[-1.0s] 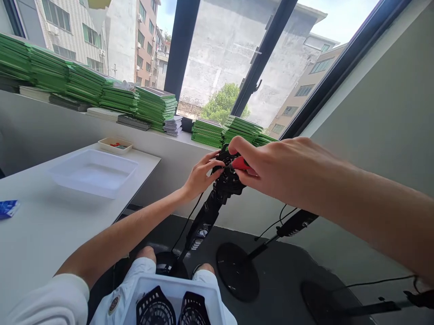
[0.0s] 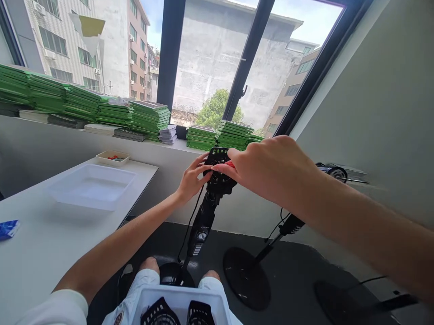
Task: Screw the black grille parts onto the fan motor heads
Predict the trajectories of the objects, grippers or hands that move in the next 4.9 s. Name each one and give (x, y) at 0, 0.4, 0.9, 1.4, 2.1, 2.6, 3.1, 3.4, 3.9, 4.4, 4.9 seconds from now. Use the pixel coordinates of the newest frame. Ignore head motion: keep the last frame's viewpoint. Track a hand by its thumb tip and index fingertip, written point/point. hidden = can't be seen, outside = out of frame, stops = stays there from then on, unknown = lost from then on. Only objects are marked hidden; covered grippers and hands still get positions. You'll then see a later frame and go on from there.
red-handled screwdriver: (230, 164) hidden hidden hidden (223, 167) (223, 165) (223, 162) (222, 161) (221, 159) (219, 157) (224, 157)
left hand: (212, 172)/(215, 169) (211, 177)/(215, 172) (210, 177)/(210, 175) (212, 178)/(213, 173) (205, 181)/(214, 177) (204, 186)/(216, 173) (211, 167)/(210, 152) (208, 169)/(214, 167) (211, 175)/(215, 165) stops
right hand: (219, 165)/(238, 161) (215, 172)/(219, 163) (222, 169)/(220, 166) (226, 170)/(220, 162) (219, 168)/(224, 161) (217, 168)/(224, 155) (214, 158)/(227, 155) (214, 154)/(233, 154) (220, 156)/(231, 151) (213, 160)/(223, 153) (216, 159)/(223, 150)

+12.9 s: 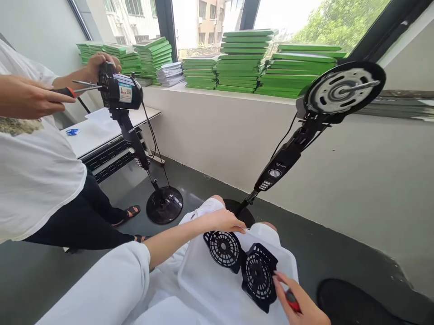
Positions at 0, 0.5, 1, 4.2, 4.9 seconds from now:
red-handled screwdriver: (292, 301) (266, 283) (251, 278) (259, 302) (249, 308)
black round plastic grille: (224, 248) (224, 248) (224, 248) (220, 261) (217, 260)
black round plastic grille: (259, 275) (262, 280) (255, 265) (272, 280) (272, 280)
white plastic tray: (237, 280) (255, 258) (258, 238) (254, 264) (266, 263)
left hand: (243, 233)/(244, 232) (219, 216)/(220, 221) (218, 218)/(224, 221) (217, 236)/(220, 238) (230, 246)/(229, 250)
right hand: (275, 284)/(274, 274) (263, 274)/(257, 264) (246, 262)/(240, 253) (211, 276)/(213, 264) (209, 274)/(211, 273)

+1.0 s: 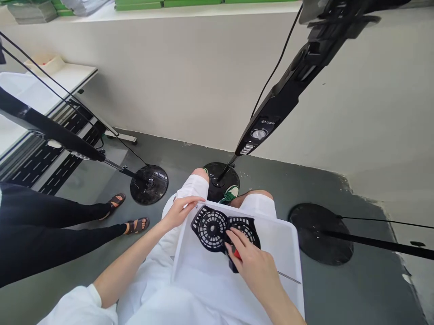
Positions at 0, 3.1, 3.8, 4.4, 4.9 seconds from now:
red-handled screwdriver: (239, 255) (248, 263) (239, 274) (318, 263) (357, 233)
black round plastic grille: (212, 228) (209, 233) (205, 238) (263, 213) (285, 190)
black round plastic grille: (242, 240) (260, 255) stops
white plastic tray: (237, 266) (239, 251) (253, 276) stops
left hand: (196, 202)/(204, 202) (202, 212)/(206, 212) (214, 227)/(215, 228) (249, 202)/(242, 176) (283, 174)/(275, 139)
right hand: (232, 241)/(226, 230) (200, 253)/(202, 240) (197, 256)/(199, 254) (314, 226)/(288, 217) (331, 204)/(309, 207)

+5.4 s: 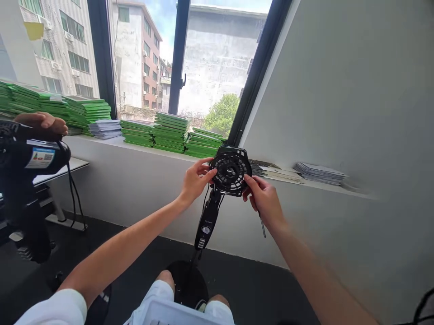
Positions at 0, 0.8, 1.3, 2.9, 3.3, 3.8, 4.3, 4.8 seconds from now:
red-handled screwdriver: (258, 208) hidden hidden hidden (256, 187) (250, 181) (249, 175) (246, 180)
white plastic tray: (178, 316) (178, 316) outside hidden hidden hidden hidden hidden
left hand: (219, 168)/(214, 160) (172, 208)/(173, 196) (150, 301)/(159, 299) (191, 241)/(196, 239) (227, 163)/(221, 148) (227, 162)/(222, 147) stops
right hand: (245, 173)/(244, 186) (240, 227)/(240, 239) outside unknown

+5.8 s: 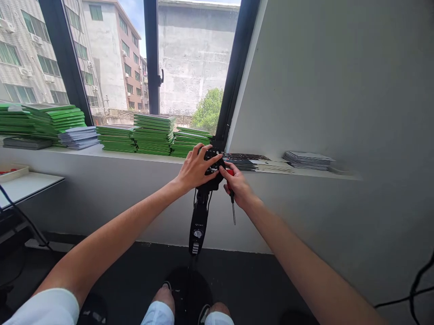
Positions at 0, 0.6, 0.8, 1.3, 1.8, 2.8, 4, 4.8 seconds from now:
red-handled screwdriver: (231, 181) (253, 158) (248, 160) (250, 161) (244, 178) (250, 167) stops
left hand: (217, 169)/(221, 155) (219, 171)/(223, 156) (220, 171)/(223, 156) (220, 170)/(223, 155) (219, 178)/(222, 155) (212, 177)/(211, 144) stops
right hand: (219, 164)/(222, 163) (252, 141)/(250, 164) (248, 142)/(246, 165) (251, 143)/(246, 167) (250, 179)/(239, 179) (240, 167)/(253, 165) (241, 167)/(253, 165) (243, 170)/(252, 167)

